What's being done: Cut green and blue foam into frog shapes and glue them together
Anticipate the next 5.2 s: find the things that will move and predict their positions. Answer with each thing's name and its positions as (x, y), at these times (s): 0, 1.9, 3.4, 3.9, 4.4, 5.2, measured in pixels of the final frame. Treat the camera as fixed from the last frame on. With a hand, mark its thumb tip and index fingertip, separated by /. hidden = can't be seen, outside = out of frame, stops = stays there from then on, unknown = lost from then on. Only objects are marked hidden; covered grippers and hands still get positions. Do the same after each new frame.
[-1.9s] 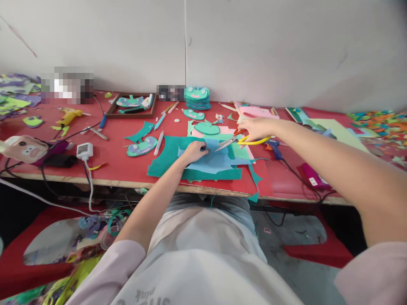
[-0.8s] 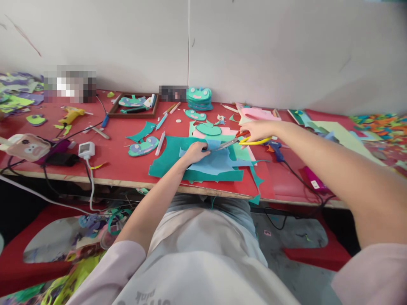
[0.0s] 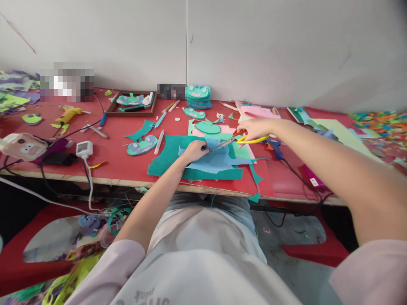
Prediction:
scissors with yellow and red handles: (237, 138) hidden (237, 142) (238, 144) (239, 149) (237, 152)

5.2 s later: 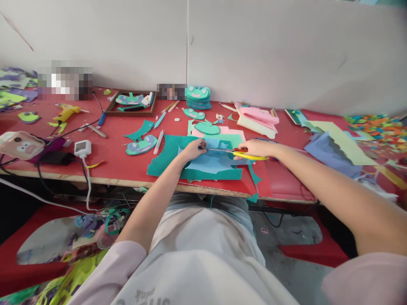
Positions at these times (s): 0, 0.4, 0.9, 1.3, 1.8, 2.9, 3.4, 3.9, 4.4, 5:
left hand: (206, 151)/(206, 147) (207, 151)/(207, 146) (217, 145)/(209, 144) (214, 144)/(207, 143) (213, 143)/(208, 144) (213, 143)/(208, 144) (212, 143)/(208, 144) (212, 143)/(208, 144) (212, 143)/(208, 144) (209, 135)/(206, 135)

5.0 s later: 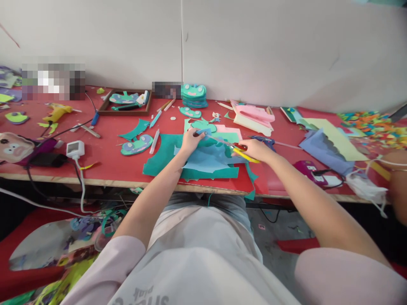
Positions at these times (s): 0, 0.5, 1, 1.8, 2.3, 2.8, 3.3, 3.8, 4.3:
scissors with yellow and red handles: (234, 148) (228, 132) (226, 137) (229, 135) stops
small light blue foam piece: (205, 133) (203, 131) (208, 131) (207, 134) (209, 135) (209, 134) (211, 134) stops
left hand: (205, 134)/(203, 134) (203, 131)/(201, 131) (204, 130)/(202, 132) (208, 134)/(205, 134) (209, 136)/(203, 140) (209, 137)/(203, 141) (195, 124)/(200, 134) (191, 119)/(200, 116) (182, 115)/(207, 115)
right hand: (232, 155)/(241, 153) (217, 126)/(220, 138) (214, 131)/(217, 139) (213, 132)/(219, 136) (215, 132)/(221, 137) stops

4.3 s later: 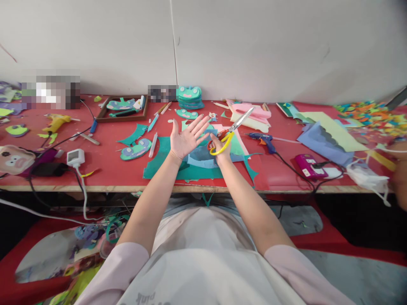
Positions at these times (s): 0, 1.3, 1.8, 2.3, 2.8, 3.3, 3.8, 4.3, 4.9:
left hand: (177, 117)/(203, 115) (197, 126)/(195, 115) (195, 125)/(197, 118) (203, 129)/(204, 134) (202, 130)/(200, 137) (206, 137)/(201, 139) stops

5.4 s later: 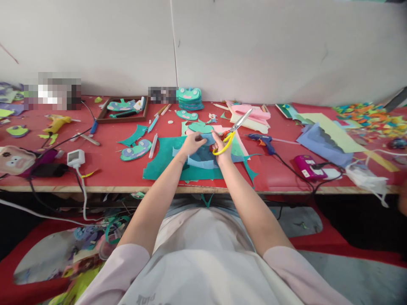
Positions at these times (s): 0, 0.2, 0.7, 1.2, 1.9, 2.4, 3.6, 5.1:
left hand: (207, 140)/(203, 141) (206, 140)/(202, 141) (206, 139)/(200, 141) (206, 139)/(200, 141) (206, 139)/(200, 141) (205, 139)/(201, 140) (202, 137)/(199, 138) (199, 132)/(200, 136)

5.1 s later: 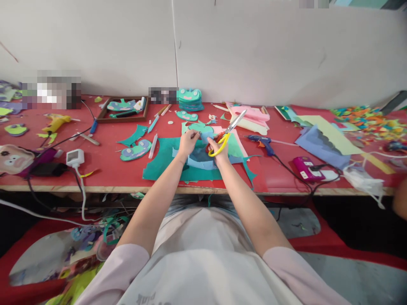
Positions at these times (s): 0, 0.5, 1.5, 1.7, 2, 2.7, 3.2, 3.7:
scissors with yellow and red handles: (225, 136) (225, 136) (225, 137) (225, 136) (225, 136) (226, 136) (218, 134) (227, 128)
small light blue foam piece: (205, 136) (206, 136) (206, 134) (206, 134) (206, 134) (206, 135) (201, 112) (201, 98)
left hand: (199, 133)/(200, 137) (187, 123)/(194, 137) (207, 137)/(202, 141) (206, 138)/(201, 142) (204, 138)/(200, 142) (205, 139)/(200, 143) (201, 116)/(200, 119) (202, 102)/(201, 107)
right hand: (207, 137)/(216, 138) (209, 137)/(217, 139) (209, 136)/(217, 139) (208, 136)/(216, 139) (211, 135)/(216, 139) (211, 135)/(217, 139) (211, 128)/(211, 137) (225, 120)/(217, 133)

